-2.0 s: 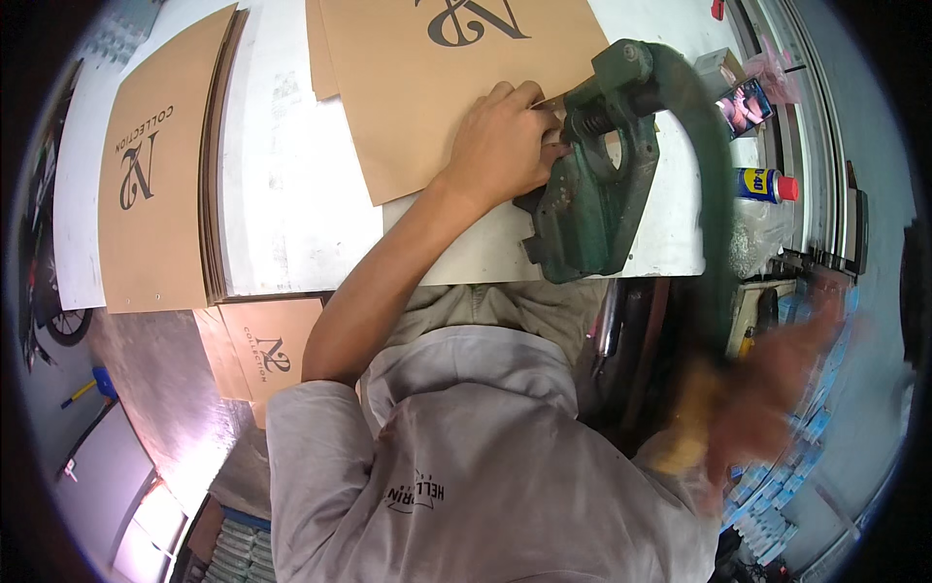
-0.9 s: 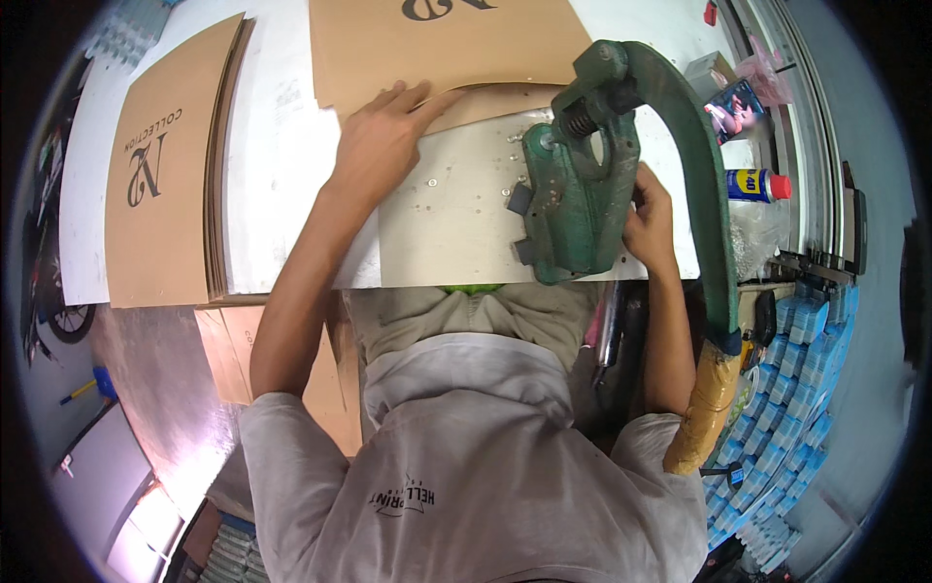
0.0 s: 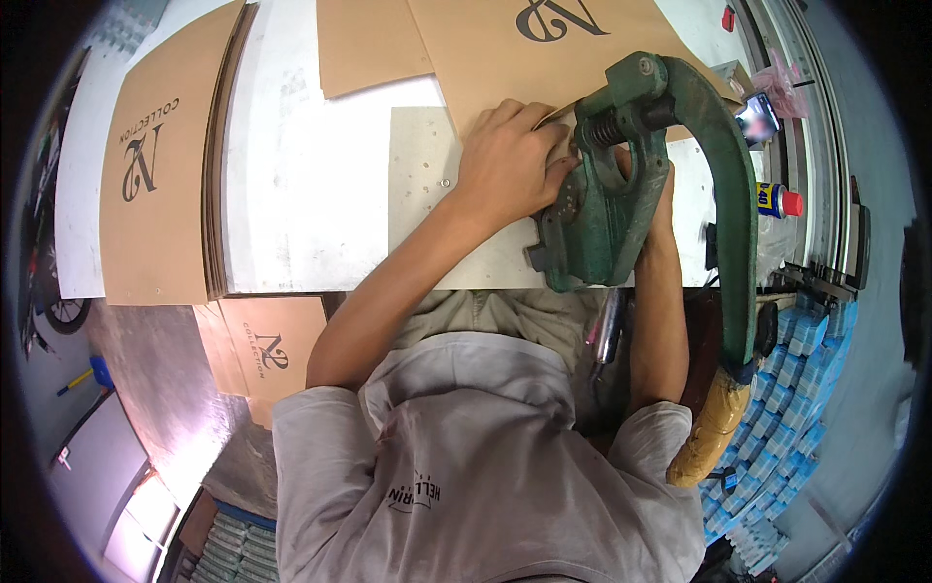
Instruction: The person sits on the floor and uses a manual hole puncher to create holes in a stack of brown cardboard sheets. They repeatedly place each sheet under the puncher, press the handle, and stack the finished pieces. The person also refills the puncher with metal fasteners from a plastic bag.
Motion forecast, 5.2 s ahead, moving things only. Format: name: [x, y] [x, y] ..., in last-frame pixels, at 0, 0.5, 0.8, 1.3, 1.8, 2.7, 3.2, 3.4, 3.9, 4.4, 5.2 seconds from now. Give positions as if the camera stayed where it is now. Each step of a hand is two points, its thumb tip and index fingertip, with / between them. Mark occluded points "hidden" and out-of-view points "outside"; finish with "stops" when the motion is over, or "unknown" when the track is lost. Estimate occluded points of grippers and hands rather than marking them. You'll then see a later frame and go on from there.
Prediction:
brown paper bag with logo: [553, 51] [547, 50] [532, 2] [125, 151] [156, 165] stops
brown paper bag with logo: [371, 47] [371, 47] [371, 47] [371, 47] [371, 47] outside [452, 2] [452, 6] [467, 23] [475, 45] [475, 66]
green punch lever with taped handle: [737, 240] [690, 220] [731, 246] stops
left hand: [561, 156]/[563, 130] [565, 158]/[566, 130] [511, 80]/[514, 62] [144, 273]/[151, 266] [151, 294]/[146, 309] [478, 65]/[487, 41] [476, 66]/[507, 57] [476, 69]/[509, 57] [520, 105]/[548, 91] [564, 153]/[561, 130] [564, 156]/[561, 137]
right hand: [612, 147]/[610, 147] [566, 374]/[585, 262] [687, 200]/[690, 177] [626, 210]/[622, 185] [617, 155]/[611, 148] [608, 159]/[608, 147] [580, 158]/[578, 138] [587, 162]/[588, 139] [624, 123]/[609, 113] [610, 144]/[603, 146] [701, 284]/[706, 234]

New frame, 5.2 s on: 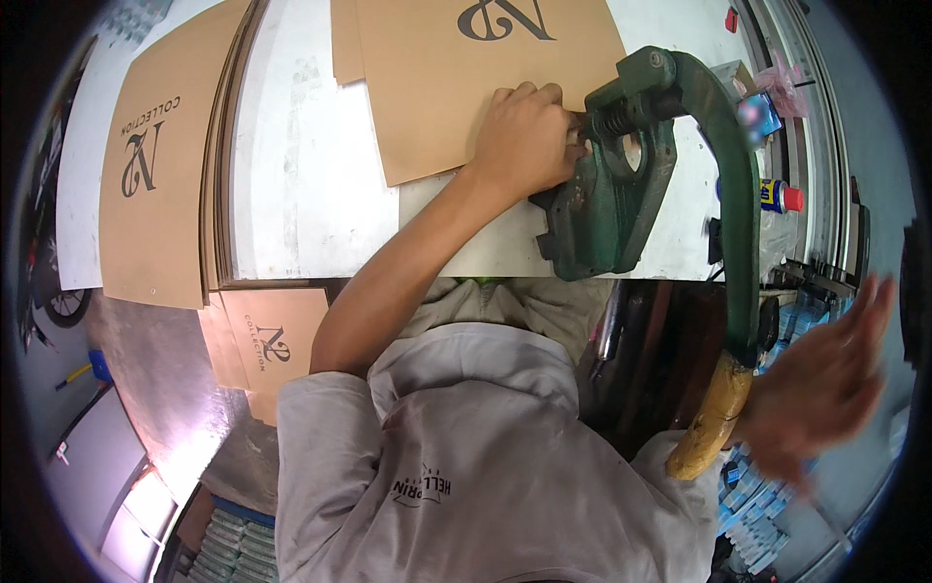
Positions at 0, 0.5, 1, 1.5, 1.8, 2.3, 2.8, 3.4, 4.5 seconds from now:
brown paper bag with logo: [488, 58] [477, 23] [460, 9] outside outside outside outside [552, 18] [538, 10]
left hand: [573, 148]/[571, 130] [544, 106]/[554, 94] [463, 67]/[479, 16] [406, 60]/[409, 24] [431, 52]/[433, 41] [408, 70]/[451, 50] [438, 70]/[470, 54] [529, 114]/[553, 96] [496, 91]/[529, 81]
right hand: [710, 269]/[713, 222] [714, 177]/[706, 168] [605, 86]/[597, 69] [608, 91]/[590, 91] [605, 138]/[600, 132] [592, 143]/[589, 130] [586, 148]/[586, 128] [620, 123]/[609, 107] [594, 156]/[599, 123]

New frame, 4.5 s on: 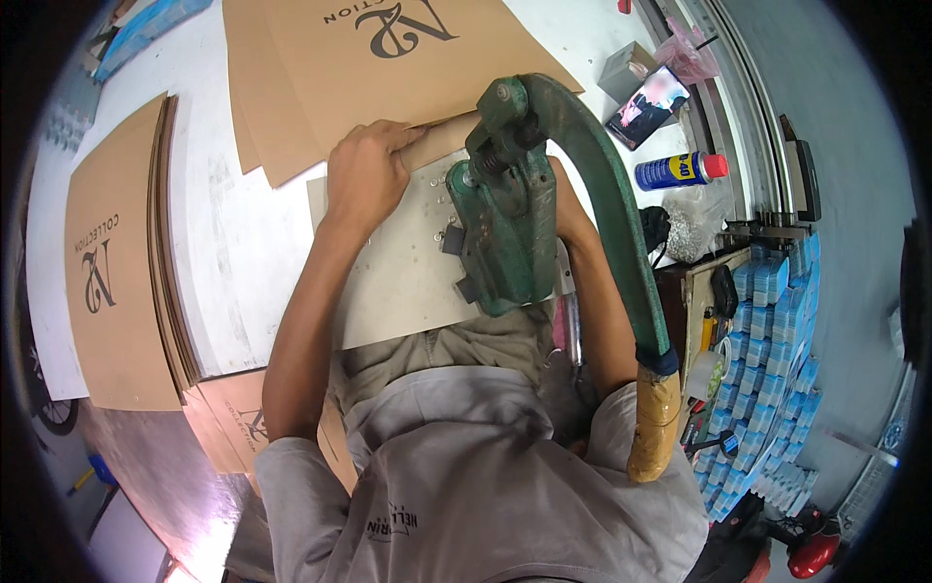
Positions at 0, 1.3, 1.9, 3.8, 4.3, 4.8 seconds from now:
brown paper bag with logo: [415, 55] [424, 83] [427, 89] [319, 99] [329, 90] [349, 93]
left hand: [387, 153]/[417, 132] [465, 190]/[466, 165] [462, 192]/[462, 171] [361, 143]/[346, 148] [360, 147]/[358, 111] [371, 151]/[397, 132]
right hand: [495, 189]/[495, 152] [524, 166]/[511, 162] [516, 179]/[506, 177] [446, 314]/[439, 302] [559, 227]/[559, 221] [478, 191]/[480, 168]

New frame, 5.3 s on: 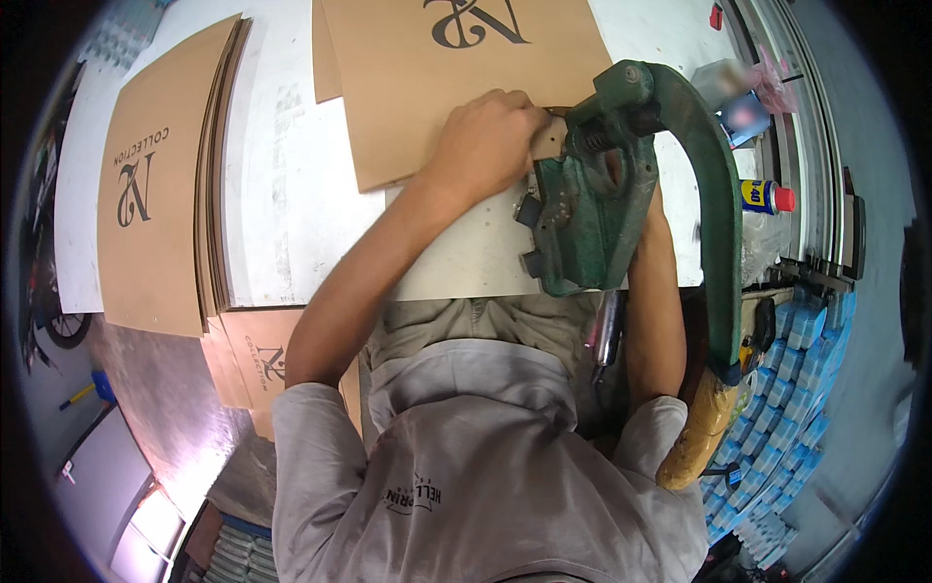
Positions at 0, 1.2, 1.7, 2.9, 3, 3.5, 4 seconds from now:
brown paper bag with logo: [466, 61] [461, 39] [433, 32] [542, 58] [547, 59] [539, 62] outside
left hand: [527, 139]/[543, 121] [510, 124]/[528, 110] [409, 137]/[453, 105] [554, 163]/[550, 140] [554, 167]/[549, 144] [546, 162]/[546, 138] [217, 95]/[224, 85]
right hand: [605, 128]/[594, 115] [700, 206]/[685, 182] [589, 156]/[587, 146] [609, 152]/[607, 157] [649, 161]/[648, 161] [706, 487]/[720, 344] [606, 214]/[602, 196]

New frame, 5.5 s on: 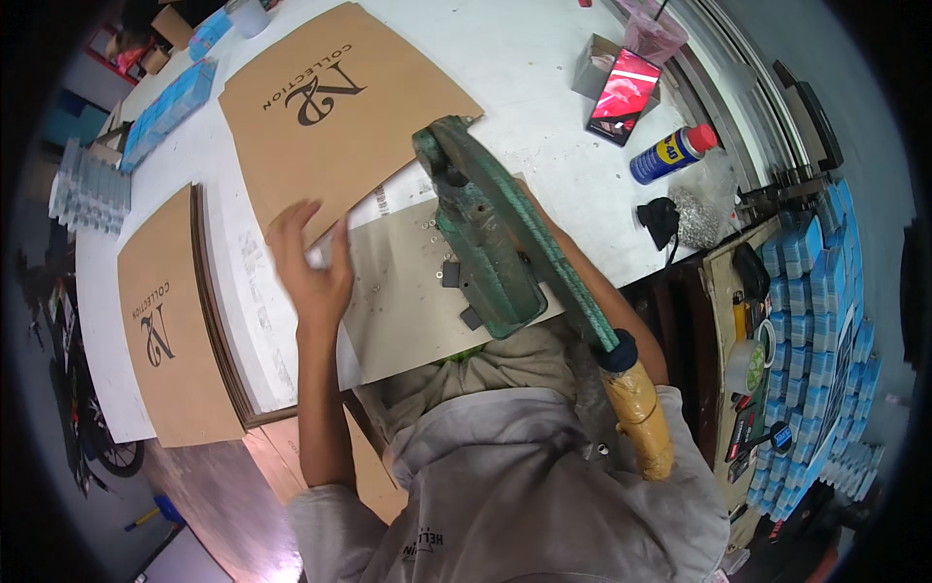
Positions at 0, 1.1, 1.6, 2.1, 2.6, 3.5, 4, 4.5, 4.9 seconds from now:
brown paper bag with logo: [335, 117] [357, 175] [362, 181] [356, 165] [350, 159] [399, 153] [406, 159] [331, 162] [292, 195]
green punch lever with taped handle: [550, 259] [550, 259] [519, 243] [579, 243] [579, 243] [579, 243] [525, 254] [585, 228] [585, 228]
left hand: [340, 222]/[316, 203] [465, 227]/[460, 211] [459, 229]/[455, 210] [399, 244]/[405, 215] [361, 222]/[390, 174] [454, 221]/[451, 201] [468, 218]/[458, 202] [353, 165]/[353, 157] [346, 174]/[343, 173]
right hand: [467, 219]/[458, 206] [517, 196]/[515, 207] [525, 400]/[495, 356] [547, 233]/[539, 218] [484, 215]/[480, 184] [504, 197]/[500, 194] [576, 373]/[547, 292] [548, 189]/[545, 174] [511, 194]/[506, 169]

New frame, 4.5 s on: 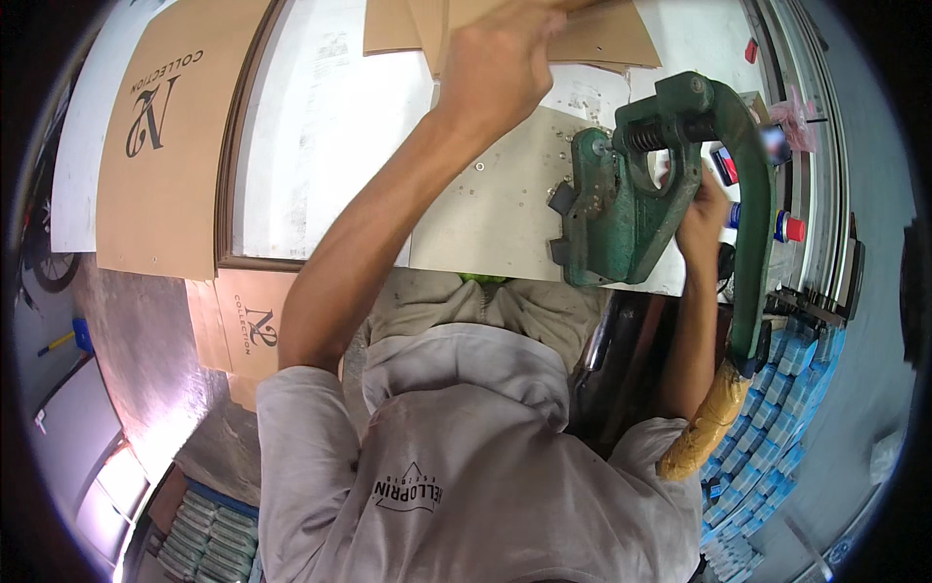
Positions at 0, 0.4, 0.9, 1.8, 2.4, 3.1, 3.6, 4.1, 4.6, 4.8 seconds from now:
brown paper bag with logo: [532, 15] [456, 17] [470, 37] [501, 72] [504, 40] [521, 28] [540, 34] [581, 50] stops
green punch lever with taped handle: [756, 248] [756, 248] [756, 248] [756, 248] [756, 248] [756, 248] [756, 248] [756, 248] [715, 224] [724, 225]
left hand: [545, 34]/[547, 27] [526, 37]/[514, 34] [481, 84]/[487, 67] [588, 157]/[583, 131] [554, 130]/[572, 113] [488, 104]/[521, 80] [503, 109]/[543, 85] [584, 153]/[589, 121] [586, 162]/[585, 137] [584, 158]/[583, 143]
right hand: [671, 175]/[672, 161] [624, 155]/[630, 132] [609, 159]/[610, 140] [767, 218]/[771, 175] [718, 202]/[733, 165] [618, 164]/[628, 143] [625, 156]/[628, 141] [637, 153]/[628, 145] [615, 369]/[642, 272] [637, 409]/[657, 299]

